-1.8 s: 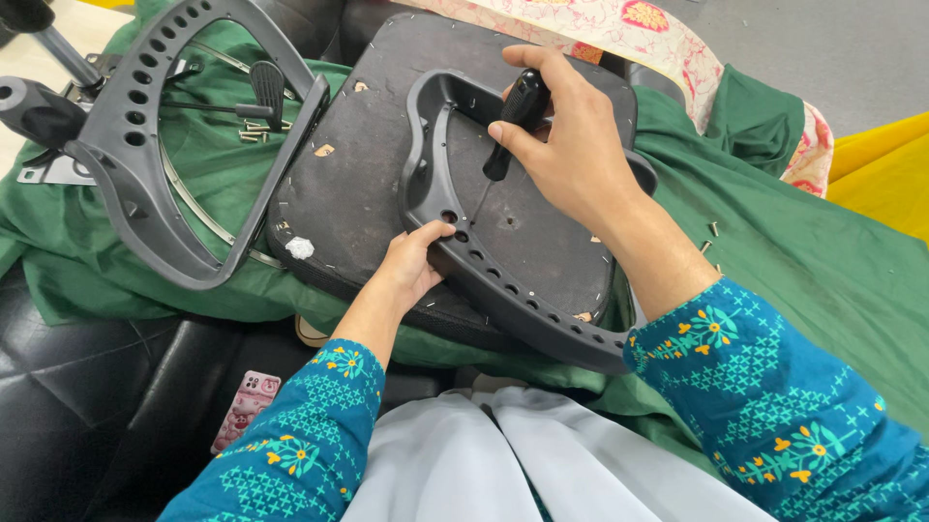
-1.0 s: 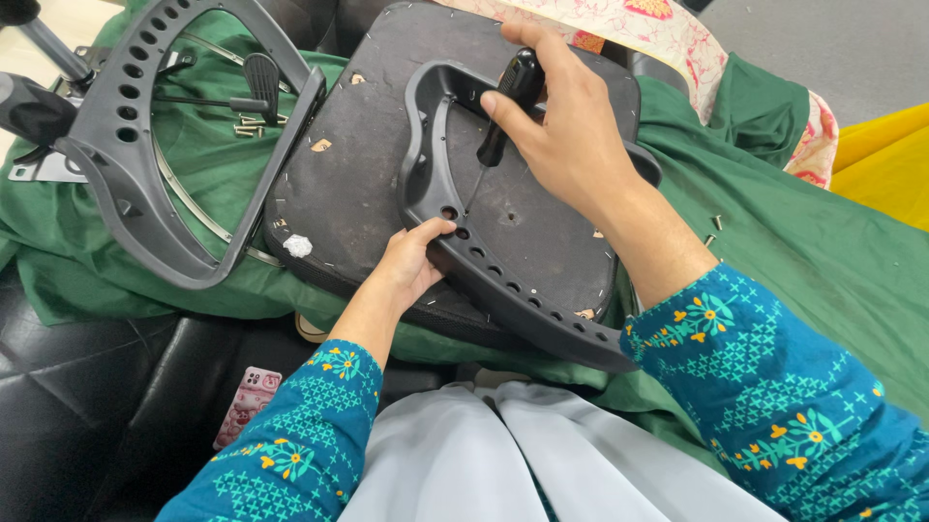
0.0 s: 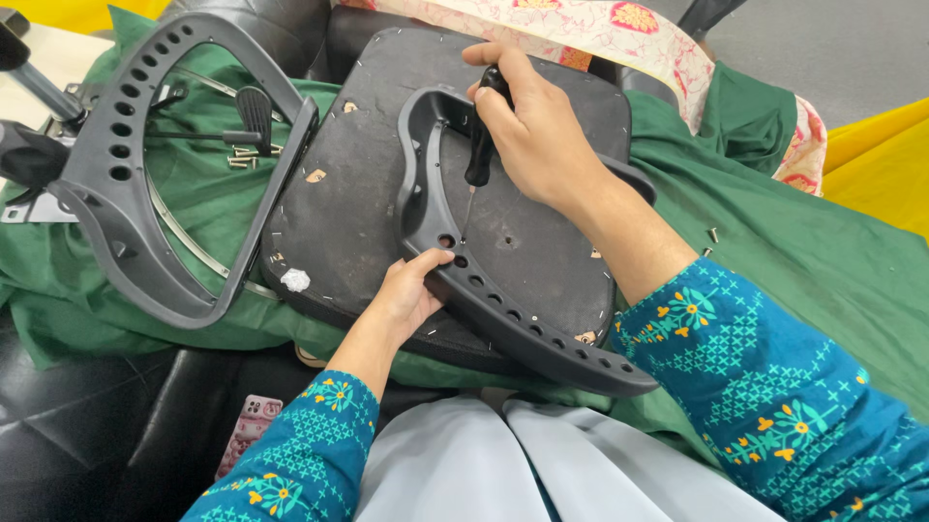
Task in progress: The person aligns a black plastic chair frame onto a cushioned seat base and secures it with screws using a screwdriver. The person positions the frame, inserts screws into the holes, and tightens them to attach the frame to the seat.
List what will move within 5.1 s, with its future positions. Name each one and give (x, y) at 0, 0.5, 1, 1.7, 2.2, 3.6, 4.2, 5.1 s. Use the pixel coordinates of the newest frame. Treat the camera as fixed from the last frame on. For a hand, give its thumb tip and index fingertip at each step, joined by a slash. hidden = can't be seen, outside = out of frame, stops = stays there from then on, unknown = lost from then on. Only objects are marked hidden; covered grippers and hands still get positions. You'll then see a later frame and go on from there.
black-handled screwdriver: (480, 148) (475, 157) (478, 160) (479, 168) stops
right hand: (480, 91)/(474, 56) (470, 93)/(458, 66) (469, 95)/(447, 60) (474, 104)/(448, 70) (475, 101)/(452, 66) (494, 104)/(463, 66) (471, 112)/(446, 83) (478, 112)/(462, 81)

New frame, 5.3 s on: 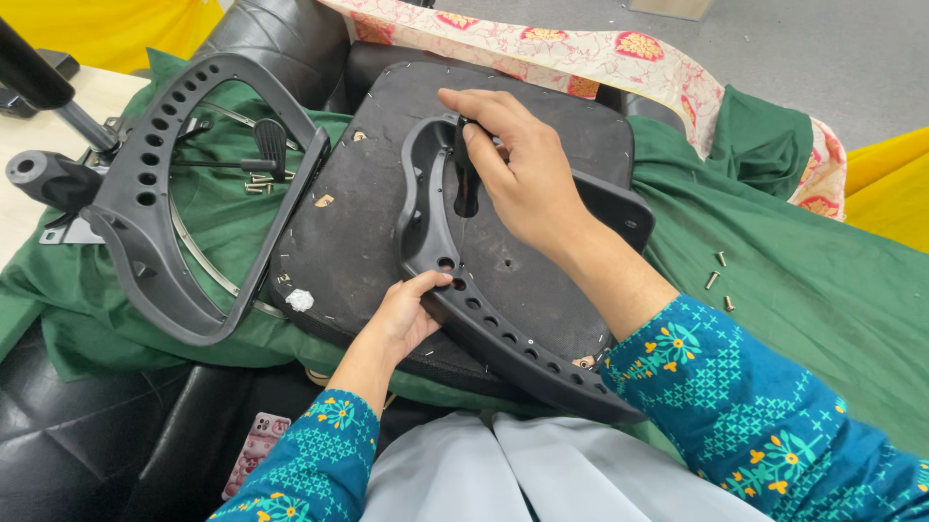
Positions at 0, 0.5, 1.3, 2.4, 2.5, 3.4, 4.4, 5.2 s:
black-handled screwdriver: (466, 187) (464, 182) (463, 186) (467, 189) (466, 188) (468, 187) (535, 202) (568, 278)
right hand: (468, 129)/(445, 91) (466, 126)/(439, 80) (459, 127)/(441, 98) (469, 130)/(449, 106) (466, 131)/(445, 98) (455, 134)/(446, 102) (535, 157)/(551, 139) (561, 306)/(545, 282)

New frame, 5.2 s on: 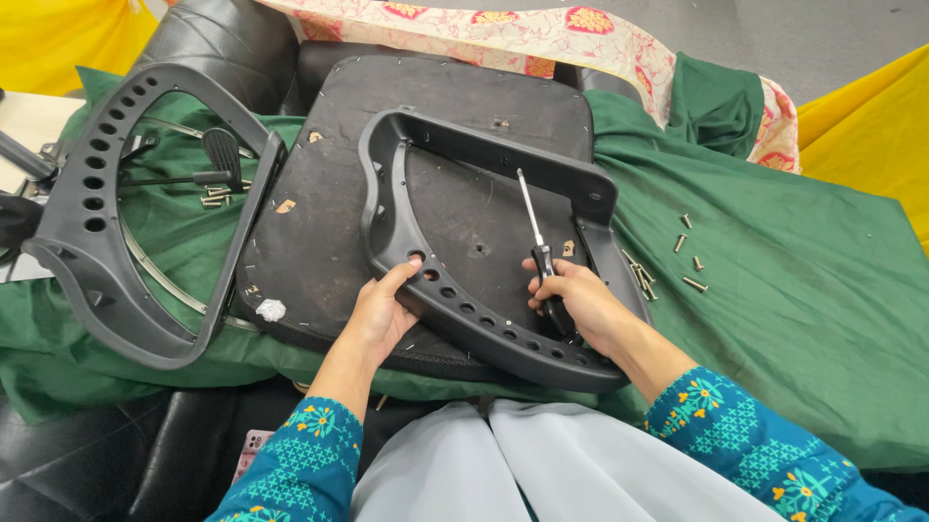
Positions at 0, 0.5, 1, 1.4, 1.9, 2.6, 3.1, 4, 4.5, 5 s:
black-handled screwdriver: (543, 261) (513, 267) (513, 266) (510, 267) (508, 265) (520, 263) (610, 227) (710, 269) (696, 263) (693, 262)
left hand: (413, 262)/(423, 263) (417, 265)/(386, 253) (424, 244)/(348, 193) (428, 243)/(344, 185) (424, 242)/(349, 196) (389, 246)/(360, 221) (385, 244)/(364, 222) stops
right hand: (538, 290)/(521, 268) (516, 295)/(510, 286) (515, 295)/(507, 283) (514, 297)/(506, 284) (512, 296)/(505, 285) (515, 293)/(519, 288) (581, 250)/(589, 254) (673, 296)/(690, 294) (665, 289)/(688, 286) (670, 282)/(685, 285)

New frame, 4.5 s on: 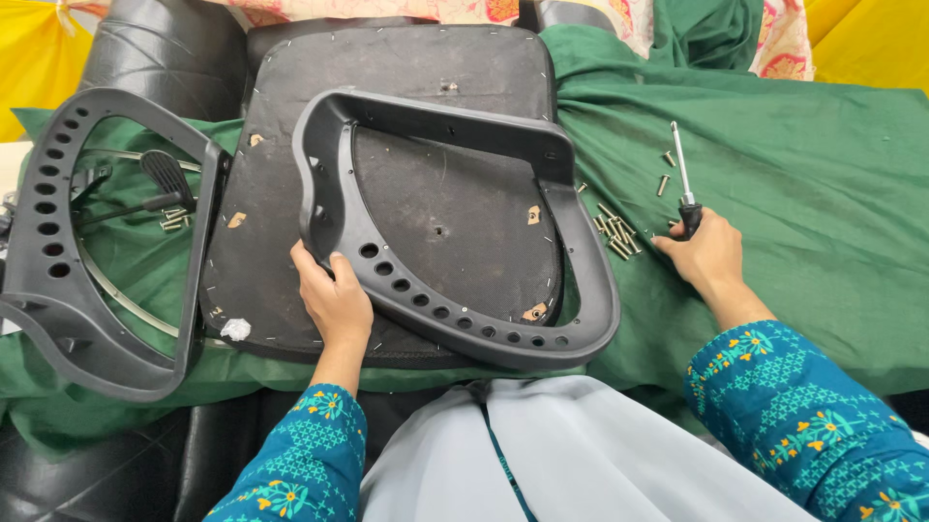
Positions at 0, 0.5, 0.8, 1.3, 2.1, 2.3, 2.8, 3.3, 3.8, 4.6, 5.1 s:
black-handled screwdriver: (688, 207) (684, 207) (702, 200) (705, 196) (686, 199) (687, 200) (682, 201) (692, 187) (482, 133) (372, 187) (350, 192)
black plastic armrest frame with holes: (418, 291) (420, 289) (421, 289) (422, 288) (422, 291) (422, 291) (422, 290) (423, 288) (444, 315) (423, 322) (428, 322)
left hand: (334, 253)/(314, 232) (335, 252)/(316, 231) (336, 252)/(317, 231) (336, 253)/(316, 234) (337, 255)/(316, 235) (337, 256)/(318, 236) (338, 256)/(316, 238) (366, 265)/(326, 245) (279, 206)/(334, 235) (301, 216)/(349, 230) (300, 221)/(351, 238)
right hand: (657, 240)/(682, 233) (661, 232)/(678, 233) (678, 224)/(694, 223) (680, 218)/(699, 223) (678, 220)/(693, 221) (679, 222)/(692, 220) (682, 220)/(692, 214) (685, 206)/(698, 198) (444, 188)/(466, 174) (351, 227)/(363, 220) (349, 233)/(359, 227)

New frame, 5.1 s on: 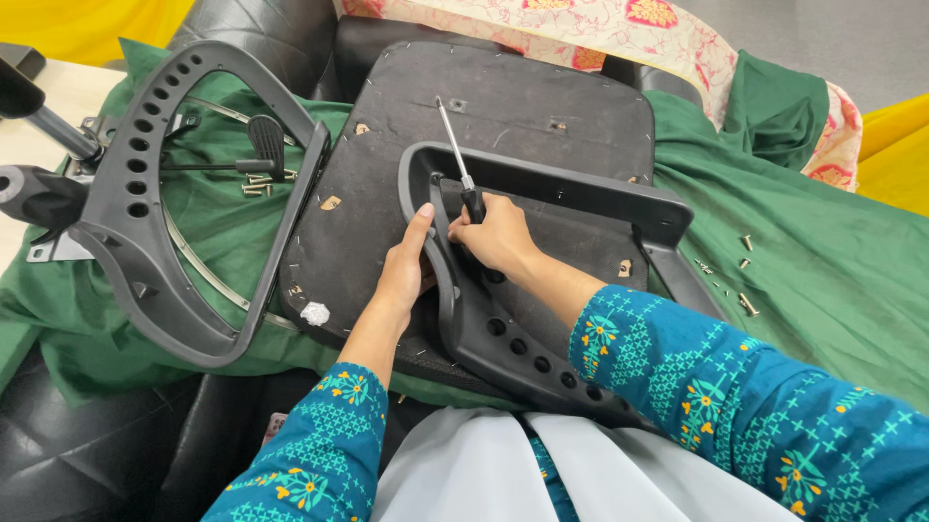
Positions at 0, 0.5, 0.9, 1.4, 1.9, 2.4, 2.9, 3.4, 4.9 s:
black-handled screwdriver: (470, 193) (472, 191) (462, 193) (469, 194) (482, 199) (483, 199) (481, 201) (480, 200) (478, 212)

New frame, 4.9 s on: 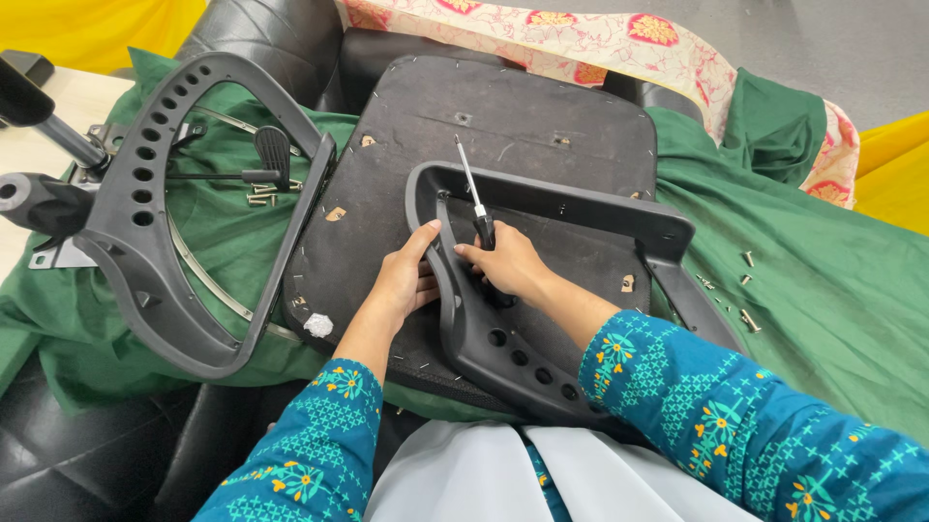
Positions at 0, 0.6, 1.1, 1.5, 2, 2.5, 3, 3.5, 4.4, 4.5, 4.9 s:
black-handled screwdriver: (482, 222) (506, 147) (495, 163) (491, 171) (489, 172) (467, 167) (460, 165) (470, 165) (464, 180) stops
right hand: (457, 249)/(480, 251) (506, 162)/(510, 123) (478, 162)/(505, 122) (470, 168)/(498, 126) (473, 166)/(498, 127) (447, 135)/(468, 94) (452, 108)/(431, 76) (474, 114)/(434, 71) (459, 122)/(429, 89) (457, 127)/(430, 99) (452, 131)/(425, 100)

